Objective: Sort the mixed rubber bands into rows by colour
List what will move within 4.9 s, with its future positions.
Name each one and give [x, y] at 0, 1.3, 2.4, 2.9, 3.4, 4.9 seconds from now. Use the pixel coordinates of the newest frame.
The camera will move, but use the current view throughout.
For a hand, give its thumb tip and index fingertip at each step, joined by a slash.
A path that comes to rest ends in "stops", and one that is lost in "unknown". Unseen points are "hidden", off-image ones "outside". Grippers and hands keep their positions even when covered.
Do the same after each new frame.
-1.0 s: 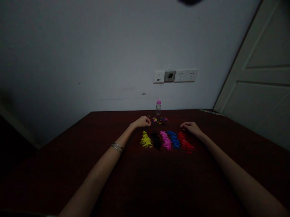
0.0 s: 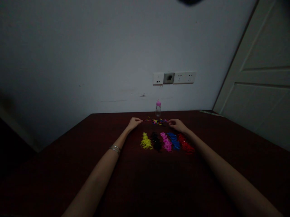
black rubber band: hidden hidden hidden [141, 120] [152, 132] hidden
left hand: [142, 121]/[142, 123] [141, 121]/[141, 124] [141, 121]/[142, 121] [139, 120]/[140, 120] [151, 131]/[151, 132] [143, 121]/[142, 124]
right hand: [170, 126]/[167, 124] [160, 132]/[154, 131] [182, 123]/[180, 123] [182, 123]/[180, 123] [182, 124]/[179, 123] [164, 124]/[163, 125]

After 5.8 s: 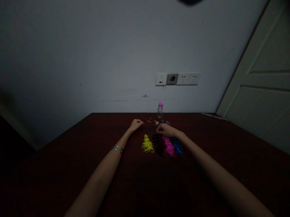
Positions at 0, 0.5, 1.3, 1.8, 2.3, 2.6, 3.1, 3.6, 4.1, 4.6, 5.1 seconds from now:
red rubber band: hidden [144, 121] [147, 122] [147, 118] [179, 136] [181, 136] hidden hidden hidden hidden hidden
red rubber band: hidden hidden hidden hidden hidden hidden hidden hidden [170, 120] [177, 121] [184, 134]
left hand: [143, 122]/[143, 125] [140, 120]/[141, 121] [146, 122]/[146, 122] [145, 118]/[145, 118] [176, 136]/[177, 136] [178, 135]/[179, 135] [144, 119]/[145, 119] [141, 119]/[142, 120] stops
right hand: [160, 133]/[157, 135] [179, 124]/[176, 123] [182, 126]/[179, 125] [182, 126]/[179, 126] [182, 126]/[178, 126] [181, 126]/[178, 126] [180, 127]/[178, 126] [175, 125]/[170, 122] [171, 122]/[170, 123] [179, 123]/[178, 124] [188, 136]/[187, 137]

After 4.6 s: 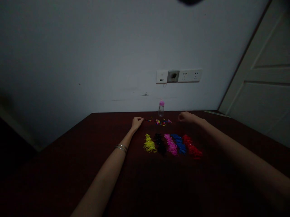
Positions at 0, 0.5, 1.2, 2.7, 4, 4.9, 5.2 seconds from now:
red rubber band: [179, 119] [186, 132] hidden hidden hidden hidden hidden
right hand: [181, 121]/[180, 122] [191, 134]/[189, 135] [184, 127]/[182, 124] [184, 127]/[182, 124] [184, 127]/[182, 124] [167, 125]/[165, 125] [166, 125]/[165, 124]

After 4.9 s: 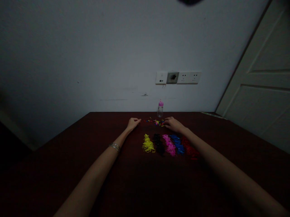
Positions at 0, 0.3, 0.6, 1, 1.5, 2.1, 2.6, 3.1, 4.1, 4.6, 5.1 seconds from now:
yellow rubber band: hidden hidden hidden [162, 121] [150, 137] hidden hidden hidden hidden hidden hidden
red rubber band: hidden hidden hidden hidden hidden hidden [144, 122] [144, 120] [182, 133] hidden hidden
left hand: [141, 119]/[140, 123] [141, 119]/[140, 123] [141, 119]/[141, 123] [141, 119]/[141, 123] [141, 119]/[141, 123] [140, 119]/[140, 122] [142, 122]/[144, 120] [143, 120]/[144, 120] [179, 133]/[180, 133] [151, 118]/[151, 120] [140, 117]/[140, 119]
right hand: [165, 126]/[163, 125] [165, 126]/[163, 125] [164, 124]/[164, 125] [163, 124]/[163, 125] [151, 137]/[150, 137] [181, 127]/[179, 125] [184, 129]/[182, 126] stops

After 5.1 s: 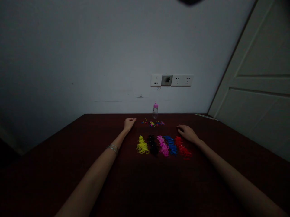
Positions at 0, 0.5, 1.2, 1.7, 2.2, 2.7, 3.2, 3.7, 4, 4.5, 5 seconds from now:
pink rubber band: [164, 124] [164, 124] [165, 123] [161, 131] hidden hidden hidden hidden hidden hidden hidden
blue rubber band: hidden hidden hidden hidden hidden hidden hidden hidden [141, 122] [138, 120] [164, 134]
left hand: [136, 118]/[136, 121] [135, 119]/[136, 122] [135, 119]/[136, 122] [135, 119]/[137, 122] [135, 120]/[137, 123] [135, 121]/[136, 121] [140, 123]/[141, 122] [141, 123]/[141, 123] [140, 122]/[140, 122] [137, 120]/[137, 120] [161, 132]/[163, 133]
right hand: [178, 130]/[176, 128] [166, 125]/[165, 124] [166, 123]/[167, 124] [164, 132]/[164, 134] [167, 131]/[165, 132] [178, 131]/[176, 129] stops

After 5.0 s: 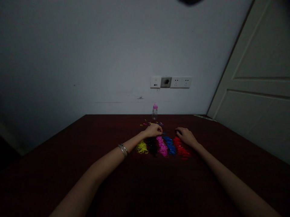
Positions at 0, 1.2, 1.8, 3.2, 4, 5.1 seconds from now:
blue rubber band: hidden hidden [158, 125] [167, 134] hidden hidden
left hand: [160, 133]/[162, 134] [138, 122]/[139, 123] [138, 123]/[138, 124] [138, 124]/[139, 124] stops
right hand: [177, 132]/[175, 130] [178, 132]/[175, 130] [160, 128]/[158, 127] [170, 134]/[170, 135] [175, 131]/[174, 131] [177, 129]/[175, 130]

